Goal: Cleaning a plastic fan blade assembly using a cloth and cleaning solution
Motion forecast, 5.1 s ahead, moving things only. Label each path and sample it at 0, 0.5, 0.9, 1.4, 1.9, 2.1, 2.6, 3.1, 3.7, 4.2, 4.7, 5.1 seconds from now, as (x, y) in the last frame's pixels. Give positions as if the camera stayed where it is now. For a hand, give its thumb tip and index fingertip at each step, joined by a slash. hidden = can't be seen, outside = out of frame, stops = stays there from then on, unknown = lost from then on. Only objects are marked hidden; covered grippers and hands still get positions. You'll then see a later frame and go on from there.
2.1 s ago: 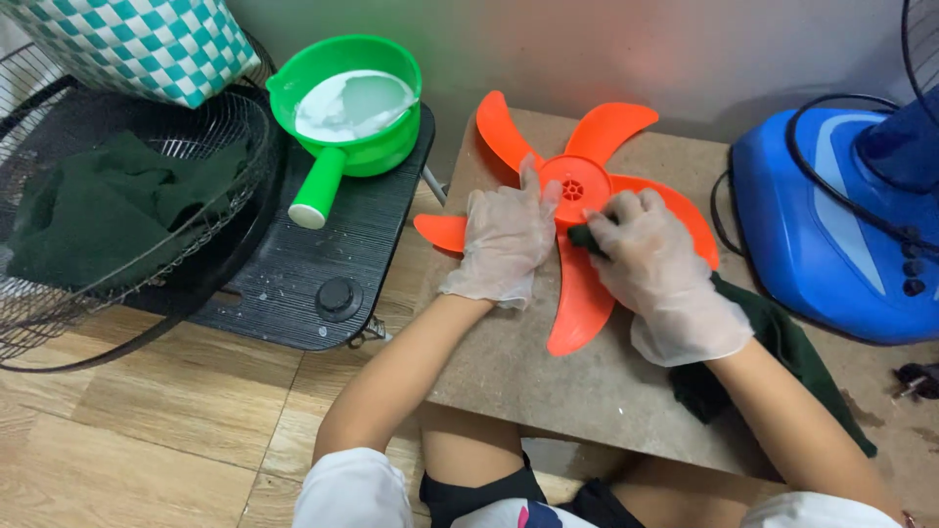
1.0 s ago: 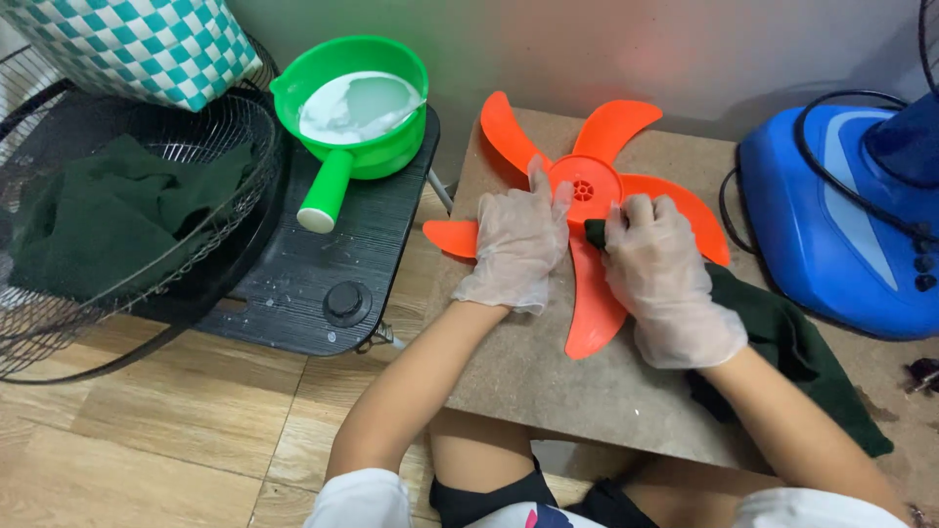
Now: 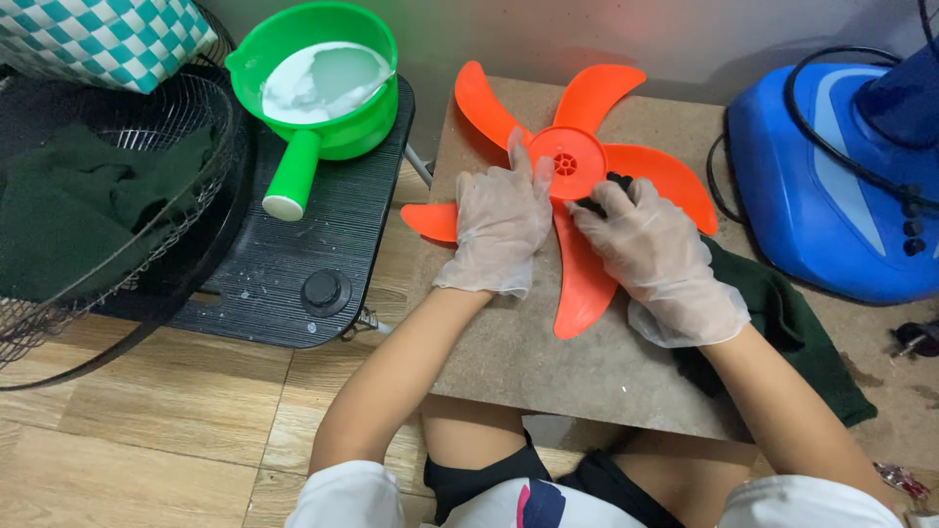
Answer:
orange plastic fan blade: (565, 164) (562, 170) (565, 165) (563, 164) (565, 167) (564, 166) (561, 164) (565, 168) (558, 165) (555, 172) (560, 168) (541, 172)
dark green cleaning cloth: (770, 315) (781, 333) (771, 321) (750, 305) (742, 310) (747, 318) (770, 307) (761, 301) (663, 285) (762, 304) (630, 249) (668, 194)
left hand: (551, 167)/(515, 151) (544, 170)/(512, 150) (549, 170)/(516, 149) (552, 168)/(515, 149) (546, 173)/(516, 148) (544, 173)/(514, 151) (543, 168)/(510, 149) (543, 172)/(512, 149) (537, 167)/(506, 141) (539, 176)/(504, 151) stops
right hand: (592, 223)/(579, 204) (627, 208)/(636, 201) (597, 221)/(611, 193) (584, 215)/(590, 212) (565, 242)/(569, 238) (589, 310)/(586, 295) (599, 206)/(598, 204) (578, 280)/(579, 273) (597, 186)/(585, 161) (564, 156)/(564, 136) outside (458, 98)/(452, 74)

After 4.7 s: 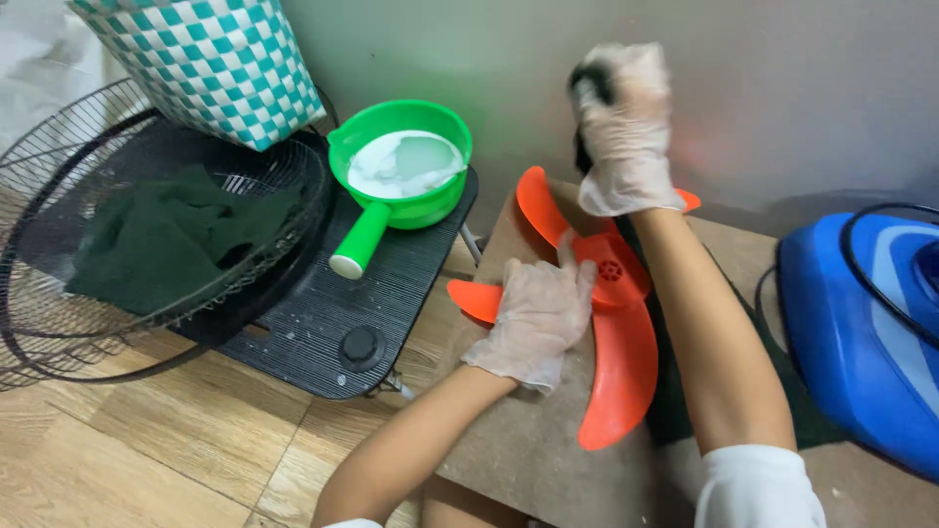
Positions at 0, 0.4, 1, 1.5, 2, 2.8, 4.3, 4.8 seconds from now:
orange plastic fan blade: (609, 271) (590, 270) (599, 271) (606, 285) (592, 290) (618, 275) stops
dark green cleaning cloth: (668, 359) (712, 309) (735, 323) (733, 320) (709, 309) (718, 339) (748, 333) (692, 345)
left hand: (589, 272)/(566, 240) (583, 273)/(558, 237) (581, 269)/(559, 239) (584, 269)/(559, 249) (574, 284)/(556, 249) (593, 273)/(571, 237) (601, 275)/(565, 251) (602, 276)/(567, 254)
right hand: (586, 97)/(584, 84) (524, 188)/(522, 168) (519, 203)/(517, 189) (520, 218)/(516, 209) (513, 182)/(515, 173) (786, 102)/(796, 102) (617, 211)/(628, 205) (615, 214)/(621, 208)

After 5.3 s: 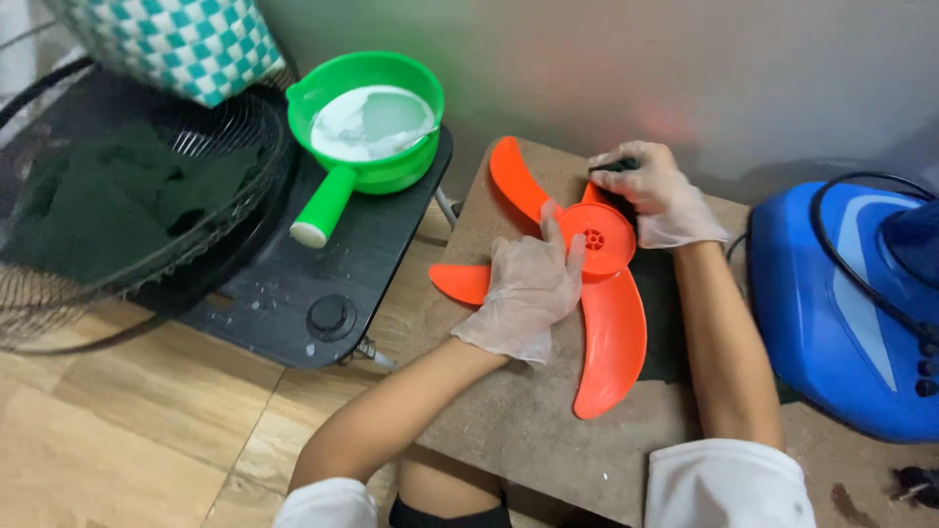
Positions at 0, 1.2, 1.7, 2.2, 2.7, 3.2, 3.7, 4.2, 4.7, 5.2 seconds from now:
orange plastic fan blade: (593, 239) (586, 244) (572, 244) (560, 237) (556, 232) stops
dark green cleaning cloth: (663, 315) hidden hidden (601, 355) (578, 348) (583, 329) (583, 328) (583, 324) (577, 331) (575, 337)
left hand: (577, 243)/(545, 219) (549, 245)/(555, 195) (605, 300)/(537, 273) (523, 290)/(530, 264) (526, 273)/(531, 247) (532, 264)/(540, 242) (537, 252)/(538, 237) (527, 259)/(531, 228) (535, 247)/(534, 233) (533, 257)/(535, 236)

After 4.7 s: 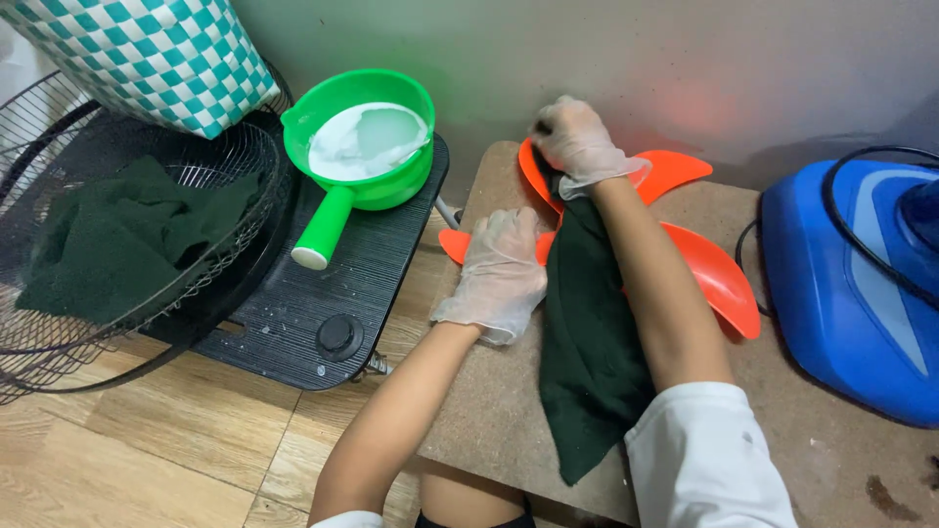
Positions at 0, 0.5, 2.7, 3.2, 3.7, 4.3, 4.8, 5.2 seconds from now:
orange plastic fan blade: (560, 223) (560, 227) (606, 226) (603, 233) (604, 231) (584, 231) (577, 238) (598, 230)
dark green cleaning cloth: (590, 330) (586, 336) hidden hidden hidden (684, 400) (679, 401) (675, 396)
left hand: (535, 248)/(533, 234) (534, 258)/(533, 238) (537, 265)/(538, 237) (537, 269)/(540, 241) (539, 268)/(537, 241) (536, 266)/(534, 240) (539, 265)/(534, 245) (548, 260)/(533, 253)

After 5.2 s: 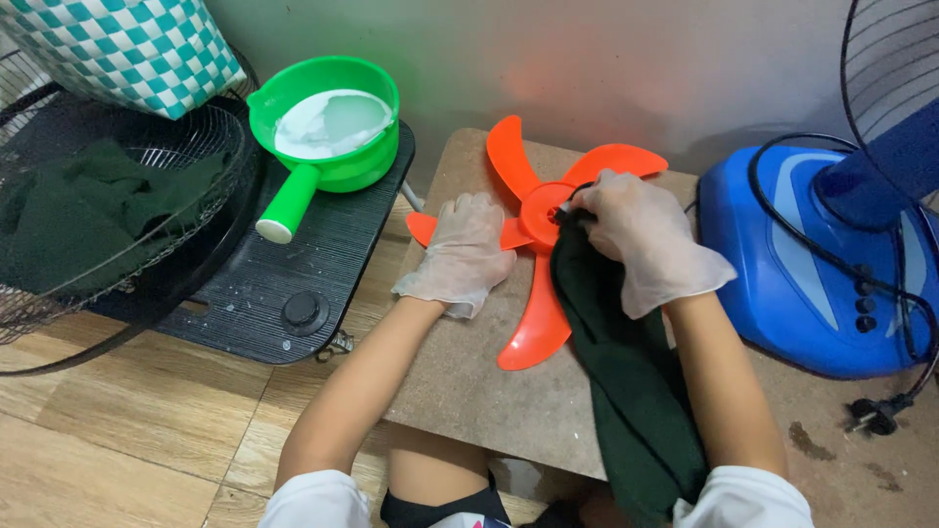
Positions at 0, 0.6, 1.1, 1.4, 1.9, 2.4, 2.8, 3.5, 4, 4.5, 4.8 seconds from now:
orange plastic fan blade: (553, 214) (555, 207) (562, 210) (563, 204) (561, 203) (558, 204) (561, 208) (569, 206) stops
dark green cleaning cloth: (624, 367) (634, 358) (679, 372) (685, 360) (640, 388) (642, 376) (643, 378) (658, 378) (643, 379) (663, 361) (662, 349)
left hand: (508, 242)/(494, 236) (525, 241)/(498, 234) (526, 242)/(504, 227) (531, 243)/(511, 221) (536, 245)/(505, 230) (528, 243)/(506, 226) (523, 249)/(509, 228) (530, 249)/(508, 225) (531, 248)/(511, 222) stops
right hand: (594, 227)/(579, 214) (593, 194)/(595, 174) (855, 296)/(840, 290) (777, 276)/(759, 240) (589, 237)/(595, 216) (624, 224)/(623, 207) (626, 231)/(627, 215) (654, 192)/(639, 194) (630, 208)/(628, 198) (715, 213)/(716, 192) (719, 206)/(716, 174)

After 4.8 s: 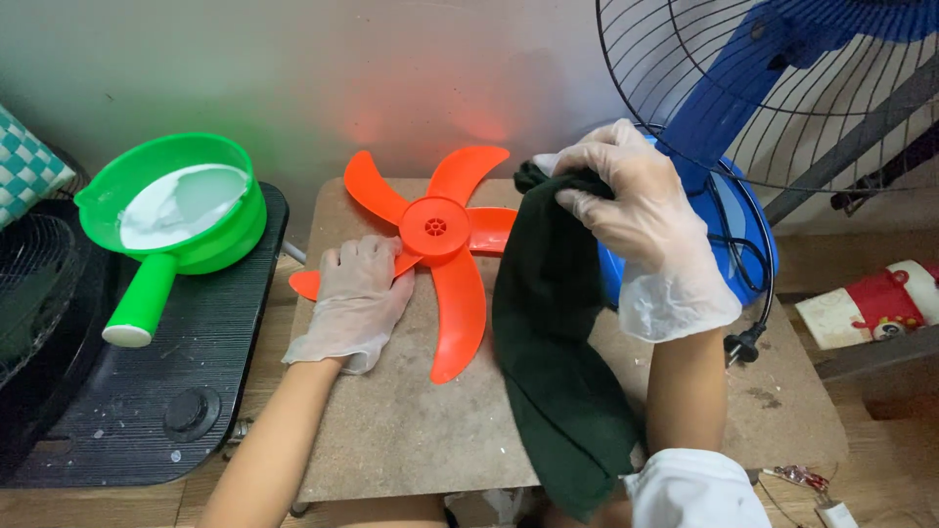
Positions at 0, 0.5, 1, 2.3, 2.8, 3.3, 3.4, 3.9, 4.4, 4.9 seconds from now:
orange plastic fan blade: (436, 227) (383, 291) stops
dark green cleaning cloth: (550, 345) (549, 352) (544, 361) (479, 262) (375, 306) (422, 444) (434, 439) (406, 421) (387, 440) (444, 354)
left hand: (415, 275)/(398, 252) (433, 301)/(431, 258) (504, 340)/(492, 304) (163, 273)/(124, 243) outside/(7, 294) outside outside/(367, 462) (378, 462)/(365, 440) (234, 417)/(211, 412) (36, 326)/(23, 320)
right hand: (562, 203)/(552, 175) (536, 176)/(534, 148) (575, 172)/(552, 140) (881, 99)/(857, 80) (717, 293)/(673, 226) (627, 481)/(575, 405) (582, 467)/(538, 405) (462, 431)/(419, 364) (512, 387)/(506, 362) (647, 176)/(647, 179)

